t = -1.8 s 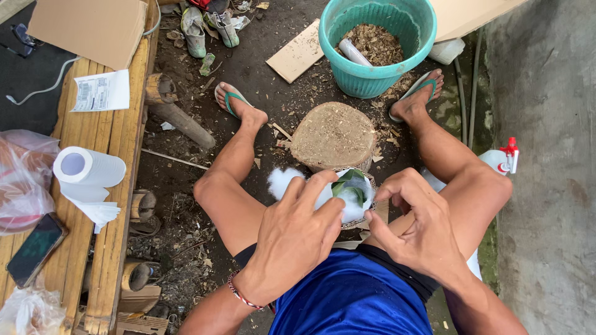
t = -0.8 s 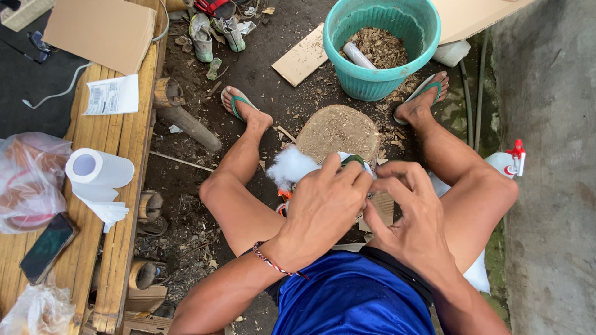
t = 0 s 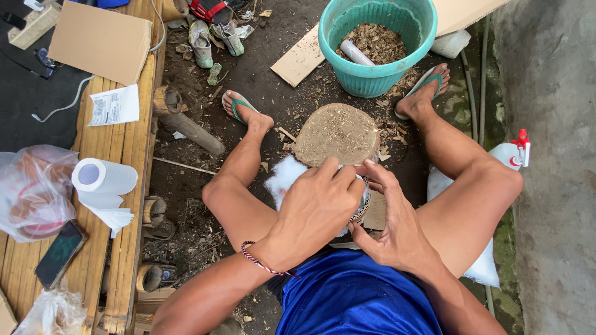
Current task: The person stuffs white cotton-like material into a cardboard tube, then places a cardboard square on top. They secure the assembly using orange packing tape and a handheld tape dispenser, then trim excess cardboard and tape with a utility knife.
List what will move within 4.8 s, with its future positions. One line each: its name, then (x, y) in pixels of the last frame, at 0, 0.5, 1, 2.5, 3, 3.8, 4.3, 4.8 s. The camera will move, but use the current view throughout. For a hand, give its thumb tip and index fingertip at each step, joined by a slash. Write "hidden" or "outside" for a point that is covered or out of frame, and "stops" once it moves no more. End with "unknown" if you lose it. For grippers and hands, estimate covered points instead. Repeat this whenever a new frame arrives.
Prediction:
cardboard tube with orange tape: (354, 197) (342, 205) (329, 205) (345, 200) (315, 203) stops
wad of white cotton stuffing: (285, 177) (285, 177) (285, 177) (325, 190) (310, 211) (330, 207) (341, 205) (332, 204)
left hand: (345, 201)/(347, 189) (351, 236)/(340, 191) (328, 232)/(325, 220) (344, 229)/(333, 207) (328, 236)/(321, 214) (318, 230)/(324, 208) (322, 225)/(319, 209) (335, 231)/(326, 215)
right hand: (350, 227)/(369, 161) (354, 237)/(358, 180) (355, 226)/(356, 192) (354, 222)/(376, 159) (330, 224)/(330, 199) (378, 222)/(363, 197) (393, 218)/(389, 203) (371, 234)/(356, 205)

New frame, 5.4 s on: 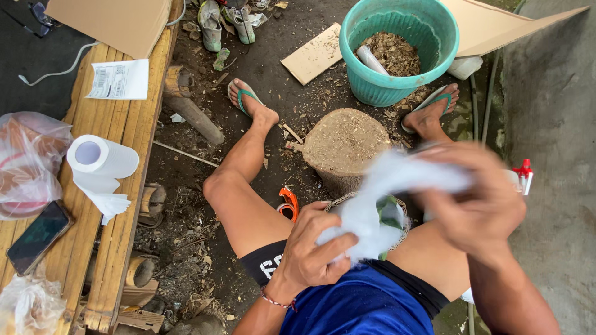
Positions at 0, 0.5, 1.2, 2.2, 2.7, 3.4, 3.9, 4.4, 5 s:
cardboard tube with orange tape: (374, 223) (374, 223) (374, 223) (374, 206) (370, 207) (372, 216) (383, 223) (379, 223) (373, 213)
wad of white cotton stuffing: (377, 200) (311, 286) (355, 264) (412, 263) (374, 243) (370, 265) (387, 268) (339, 219) (341, 206)
left hand: (352, 254)/(353, 237) (304, 315)/(285, 309) (328, 249)/(330, 246) (342, 242)/(357, 223) (342, 237)/(350, 219) (358, 233)/(349, 225) (365, 239)/(359, 221) (353, 251)/(346, 228) (343, 247)/(347, 235)
right hand: (414, 181)/(430, 159) (340, 231)/(337, 223) (365, 250)/(357, 235) (417, 265)/(427, 264) (376, 253)/(375, 242) (373, 278)/(373, 264) (390, 268)/(393, 257) (373, 260)/(363, 233) (358, 248)/(371, 224)

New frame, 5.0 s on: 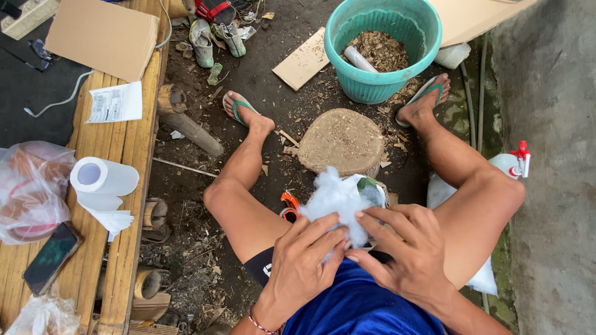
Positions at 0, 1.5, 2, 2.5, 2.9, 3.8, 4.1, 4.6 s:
cardboard tube with orange tape: (359, 207) (366, 207) (353, 217) (351, 218) (351, 216) (332, 199) (343, 193) (320, 237)
wad of white cotton stuffing: (335, 205) (371, 231) (366, 216) (365, 208) (340, 223) (393, 145) (373, 158) (318, 241)
left hand: (341, 245)/(344, 232) (356, 212)/(349, 174) (346, 200)/(333, 182) (350, 217)/(351, 197) (341, 225)/(346, 208) (305, 199)/(319, 163) (308, 219)/(308, 186) (293, 273)/(296, 265)
right hand: (356, 245)/(365, 220) (406, 157)/(415, 144) (374, 226)/(370, 211) (350, 265)/(360, 245) (360, 225)/(356, 211) (346, 204)/(338, 164) (323, 212)/(319, 181) (498, 188)/(502, 185)

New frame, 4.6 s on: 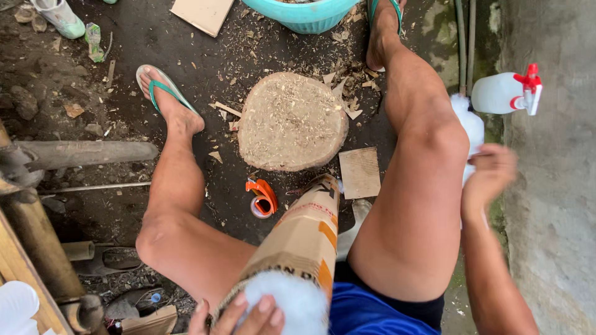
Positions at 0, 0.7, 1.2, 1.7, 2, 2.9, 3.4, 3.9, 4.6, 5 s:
cardboard tube with orange tape: (293, 256) (304, 234) (294, 247) (310, 252) (303, 293) (308, 279) (308, 279) (308, 281) (299, 291) (300, 277)
wad of white cotton stuffing: (284, 302) (299, 288) outside outside outside outside outside outside outside (292, 313)
small cardboard square: (359, 173) (439, 161) (553, 144) (310, 198) (307, 206) (295, 172) (296, 174) (291, 171) (265, 142) (285, 177)
left hand: (272, 312)/(273, 304) (281, 305)/(274, 302) (279, 258)/(275, 248) (305, 242)/(272, 221) (301, 293)/(235, 270) (275, 250)/(264, 227) (271, 251)/(262, 234) (263, 248)/(256, 228) (238, 239)/(244, 215) (256, 284)/(252, 245)
right hand: (493, 127)/(498, 121) (376, 17)/(380, 13) (520, 190)/(505, 187) (356, 264)/(336, 282) (344, 269)/(317, 283) (329, 263)/(330, 249) (321, 249)/(316, 236) (319, 282)/(302, 256) (302, 291)/(267, 285) (310, 267)/(281, 269)

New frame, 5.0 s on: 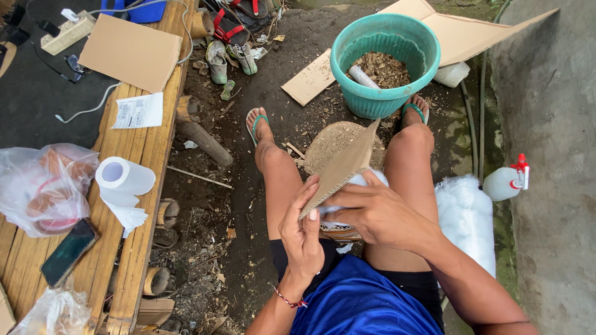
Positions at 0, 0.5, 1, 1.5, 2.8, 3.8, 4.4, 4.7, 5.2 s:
cardboard tube with orange tape: (339, 227) (339, 226) (345, 231) (350, 233) (350, 234) (344, 224) (346, 220) (350, 212) (345, 231)
wad of white cotton stuffing: (349, 195) (333, 210) (344, 220) (353, 229) hidden hidden hidden hidden hidden
small cardboard square: (341, 169) (337, 172) (362, 188) (359, 187) (359, 192) (364, 179) (379, 165) (386, 145) (388, 179)
left hand: (312, 208)/(315, 186) (311, 210)/(315, 188) (340, 227)/(332, 200) (341, 224)/(334, 200) (340, 231)/(346, 209) (350, 219)/(325, 184) (354, 192)/(346, 167) (363, 170)/(361, 151) (349, 203)/(349, 182)
right hand: (346, 226)/(326, 217) (347, 226)/(327, 213) (363, 224)/(361, 220) (371, 222)/(370, 218) (379, 234)/(365, 205) (386, 221)/(361, 192) (393, 204)/(380, 179) (397, 168)/(400, 164) (390, 200)/(396, 196)

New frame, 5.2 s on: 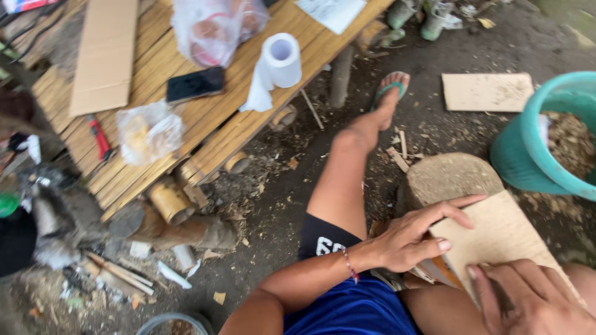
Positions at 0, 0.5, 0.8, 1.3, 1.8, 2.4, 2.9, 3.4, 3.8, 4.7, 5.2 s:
cardboard tube with orange tape: (433, 267) (405, 241) (400, 262) (422, 231) (422, 227) (419, 227) (419, 227) (419, 227) (419, 227) (419, 227) (426, 231)
small cardboard square: (503, 256) (432, 310) outside (477, 278) (487, 266) (477, 259) (468, 257) (475, 254) (486, 248) (495, 248) (505, 228)
orange tape dispenser: hidden (375, 187) (375, 187) (361, 186) (349, 185) (390, 281) (412, 276) (366, 270) (373, 261) (386, 257) (387, 235)
left hand: (449, 243)/(464, 226) (386, 283)/(391, 271) (291, 180)/(297, 166) (367, 205)/(365, 209) (354, 186)/(351, 193) (356, 292)/(357, 269) (381, 285)/(376, 273) (342, 277)/(341, 261) (351, 271)/(347, 259) (365, 265)/(362, 254) (377, 245)/(370, 227)
right hand: (476, 269)/(486, 272) outside/(396, 324) outside (445, 297)/(453, 295) (448, 282)/(445, 263) (465, 259)/(441, 247) (454, 252)/(444, 262) (459, 242)/(447, 248) (450, 246)/(462, 243) (425, 249)/(470, 251) (429, 221)/(484, 223)

